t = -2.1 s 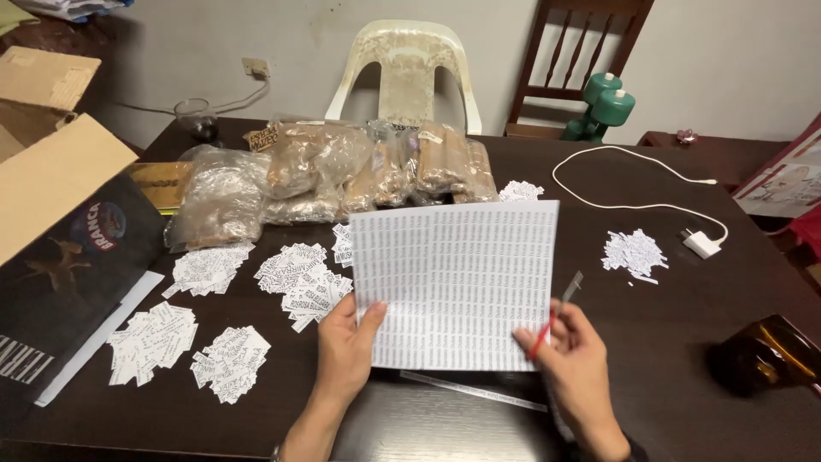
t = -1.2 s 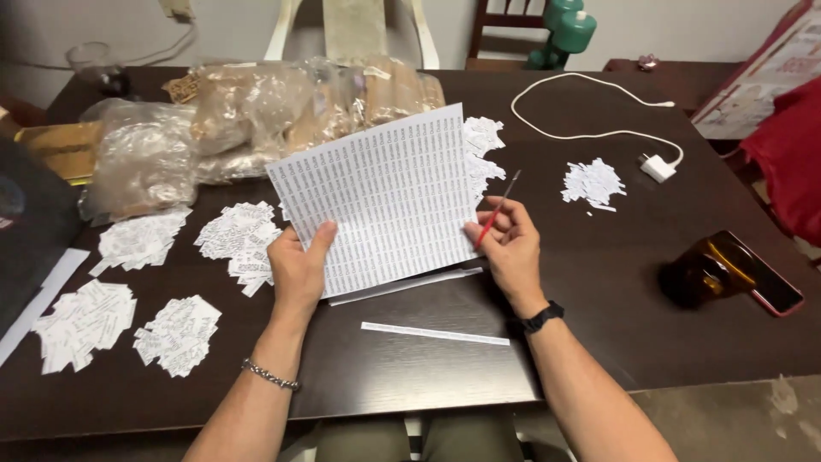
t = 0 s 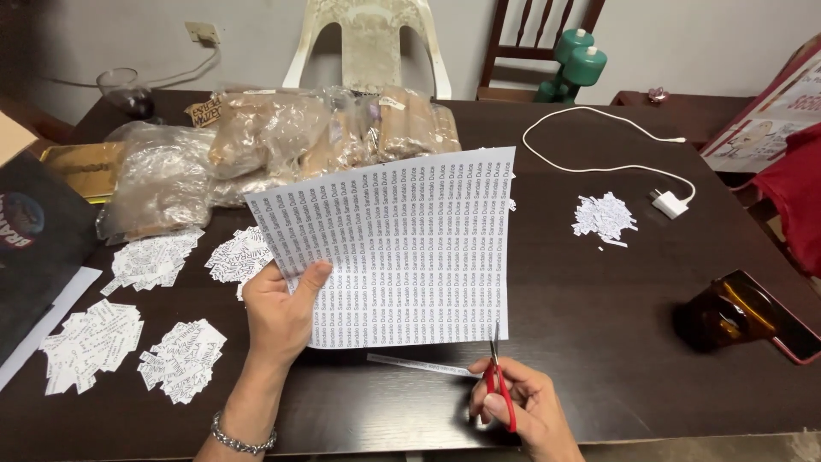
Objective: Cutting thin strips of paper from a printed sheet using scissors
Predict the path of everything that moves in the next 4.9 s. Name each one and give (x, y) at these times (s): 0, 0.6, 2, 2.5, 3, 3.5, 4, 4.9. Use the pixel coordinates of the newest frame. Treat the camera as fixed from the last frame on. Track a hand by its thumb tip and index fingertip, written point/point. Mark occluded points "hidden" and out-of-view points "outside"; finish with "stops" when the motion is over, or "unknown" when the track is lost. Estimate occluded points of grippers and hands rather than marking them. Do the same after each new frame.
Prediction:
printed paper sheet: (391, 250) (391, 256) (396, 278) (401, 294) (401, 314) (399, 326) (396, 339) (391, 360)
red-handled scissors: (495, 372) (494, 372) (505, 378) (511, 380) (516, 376) (515, 371) (514, 369) (510, 361)
left hand: (328, 266)/(321, 250) (325, 271)/(317, 257) (325, 291)/(317, 269) (329, 300)/(327, 277) (328, 314)/(322, 288) (325, 324)/(323, 298) (323, 336)/(320, 304) (316, 356)/(317, 327)
right hand: (486, 397)/(470, 375) (483, 401)/(470, 377) (480, 403)/(478, 400) (481, 402)/(475, 373) (489, 410)/(477, 357) (486, 402)/(474, 359) (489, 400)/(474, 349) (482, 385)/(473, 348)

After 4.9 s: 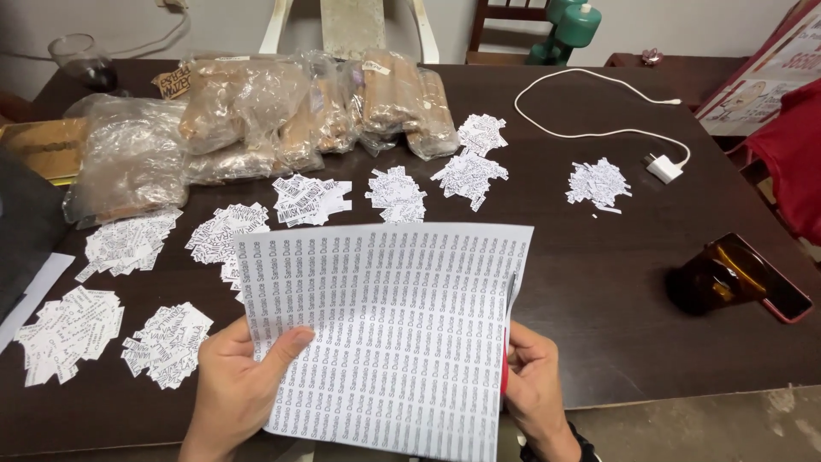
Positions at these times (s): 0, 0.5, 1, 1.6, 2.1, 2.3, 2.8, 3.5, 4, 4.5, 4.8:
printed paper sheet: (385, 338) (382, 348) (380, 353) (363, 309) (333, 277) (339, 276) (318, 253) (342, 278) (335, 277) (346, 288) (343, 288)
red-handled scissors: (507, 334) (504, 330) (506, 327) (491, 252) (546, 325) (503, 368) (471, 401) (469, 394) stops
thin paper strip: hidden hidden hidden (489, 361) (490, 370) (490, 364) (511, 295) stops
left hand: (306, 336)/(307, 307) (304, 347)/(303, 313) (307, 352)/(306, 321) (302, 316)/(300, 294) (276, 300)/(265, 278) (282, 300)/(272, 279) (255, 290)/(237, 269) (280, 308)/(265, 284) (274, 308)/(260, 293) stops
right hand: (479, 359)/(468, 322) (477, 356)/(465, 324) (479, 352)/(467, 314) (472, 260)/(474, 261) (528, 367)/(511, 332) (487, 399)/(478, 381) (459, 447)/(448, 422) (456, 429)/(443, 403) (449, 425)/(445, 408) stops

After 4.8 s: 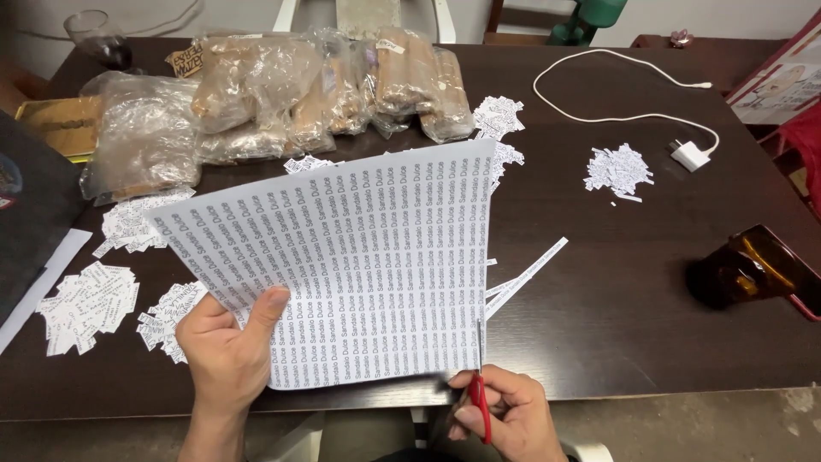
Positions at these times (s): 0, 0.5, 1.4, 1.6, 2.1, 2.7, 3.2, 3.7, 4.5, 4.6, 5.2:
printed paper sheet: (353, 269) (358, 277) (368, 286) (363, 291) (384, 323) (371, 311) (373, 338) (376, 335) (369, 349) stops
red-handled scissors: (480, 377) (483, 383) (493, 379) (487, 384) (495, 385) (487, 392) (495, 382) (498, 379) (493, 361) (495, 361) (495, 345)
left hand: (284, 292)/(270, 270) (281, 294)/(267, 268) (296, 306)/(287, 280) (292, 306)/(285, 279) (302, 324)/(288, 302) (298, 301)/(305, 282) (299, 347)/(290, 320) (306, 344)/(303, 326) (302, 349)/(294, 316) stops
right hand: (456, 413)/(450, 389) (463, 419)/(445, 385) (461, 408)/(454, 387) (456, 416)/(449, 387) (470, 413)/(453, 390) (456, 412)/(448, 391) (454, 418)/(450, 367) (475, 405)/(447, 365) (470, 390)/(450, 362) (472, 389)/(449, 360) (461, 375)/(454, 344)

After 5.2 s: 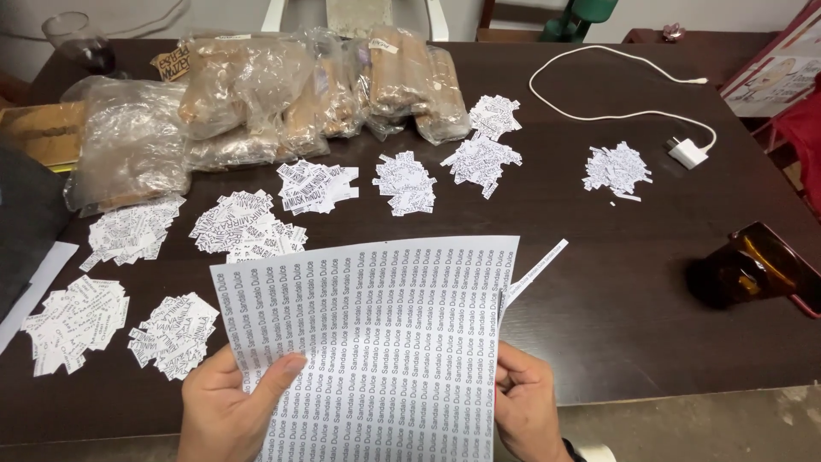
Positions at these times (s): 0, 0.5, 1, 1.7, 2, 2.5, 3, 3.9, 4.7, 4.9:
printed paper sheet: (372, 359) (373, 360) (377, 360) (352, 283) (325, 249) (326, 253) (325, 258) (340, 263) (348, 276) (357, 283)
red-handled scissors: (498, 353) (500, 335) (505, 332) (516, 218) (539, 282) (472, 374) (466, 379) (471, 369) (475, 369) (480, 369)
thin paper strip: hidden hidden hidden (485, 321) (473, 304) stops
left hand: (299, 363)/(293, 332) (302, 364)/(293, 327) (306, 361)/(301, 326) (293, 298)/(289, 273) (264, 286)/(250, 264) (268, 284)/(250, 263) (267, 291)/(252, 271) (275, 296)/(258, 269) (277, 302)/(260, 277) (288, 307)/(282, 275)
right hand: (465, 385)/(456, 352) (467, 369)/(460, 329) (472, 358)/(463, 323) (500, 225)/(512, 210) (514, 316)/(512, 318) (458, 412)/(445, 382) (453, 417)/(441, 387) (448, 406)/(439, 384) (447, 399)/(444, 393) (450, 399)/(442, 386)

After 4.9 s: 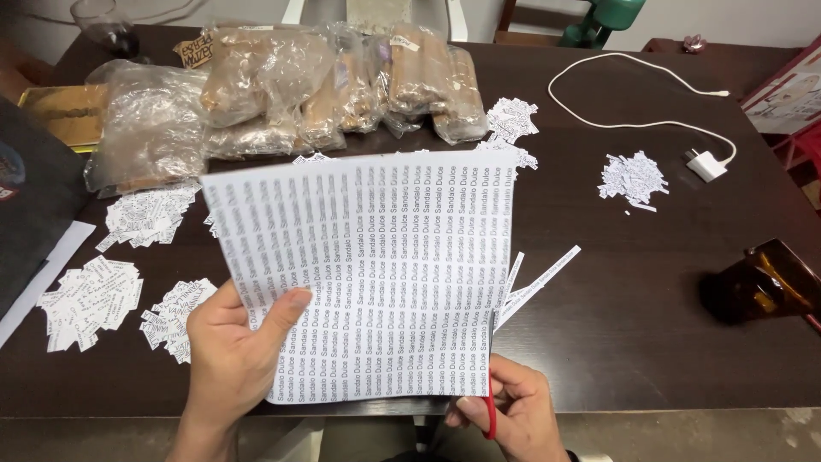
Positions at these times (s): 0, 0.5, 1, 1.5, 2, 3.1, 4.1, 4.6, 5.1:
printed paper sheet: (372, 278) (372, 293) (372, 303) (377, 312) (381, 324) (399, 354) (369, 269) (341, 223) (342, 235)
red-handled scissors: (490, 372) (491, 371) (490, 369) (498, 366) (499, 356) (525, 353) (520, 255) (464, 372) (469, 367)
left hand: (303, 299)/(298, 267) (303, 301)/(295, 275) (304, 309)/(295, 282) (310, 320)/(309, 293) (313, 326)/(310, 291) (326, 348)/(325, 314) (318, 278)/(316, 254) (287, 251)/(269, 224) (289, 264)/(271, 235)
right hand: (459, 400)/(451, 386) (454, 395)/(446, 368) (462, 407)/(447, 368) (472, 396)/(450, 357) (467, 384)/(457, 349) (500, 380)/(478, 346) (493, 268)/(486, 261) (444, 407)/(435, 379) (451, 399)/(438, 377)

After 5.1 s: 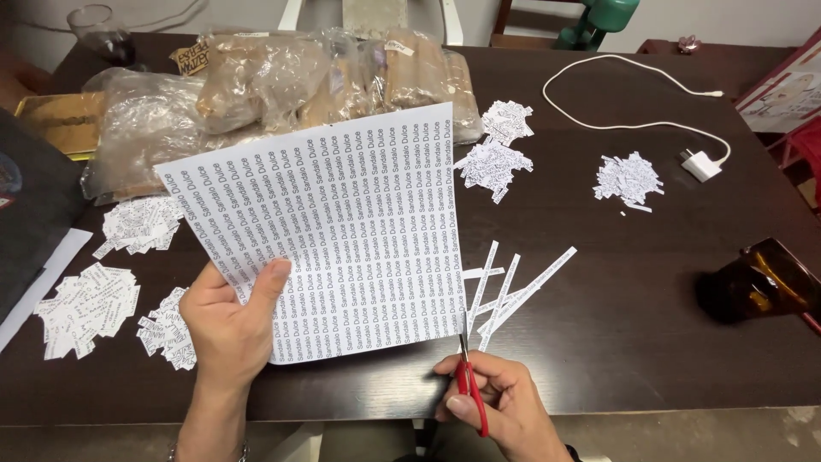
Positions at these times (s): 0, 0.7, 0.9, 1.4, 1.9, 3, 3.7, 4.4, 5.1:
printed paper sheet: (339, 237) (335, 238) (335, 239) (347, 251) (354, 267) (375, 316) (376, 332) (384, 353) (380, 345)
red-handled scissors: (466, 367) (462, 366) (462, 365) (465, 362) (471, 362) (488, 363) (485, 353) (498, 348) (496, 330)
left hand: (286, 267)/(268, 238) (284, 268)/(266, 239) (282, 268)/(263, 243) (292, 277)/(276, 246) (299, 284)/(291, 259) (311, 321)/(307, 296) (312, 335)/(310, 310) (321, 347)/(321, 312) (320, 342)/(320, 312)
right hand: (449, 399)/(435, 378) (442, 396)/(434, 381) (440, 394)/(434, 383) (443, 393)/(434, 373) (442, 390)/(439, 387) (458, 392)/(436, 354) (451, 386)/(443, 349) (472, 378)/(456, 346) (464, 354)/(459, 313)

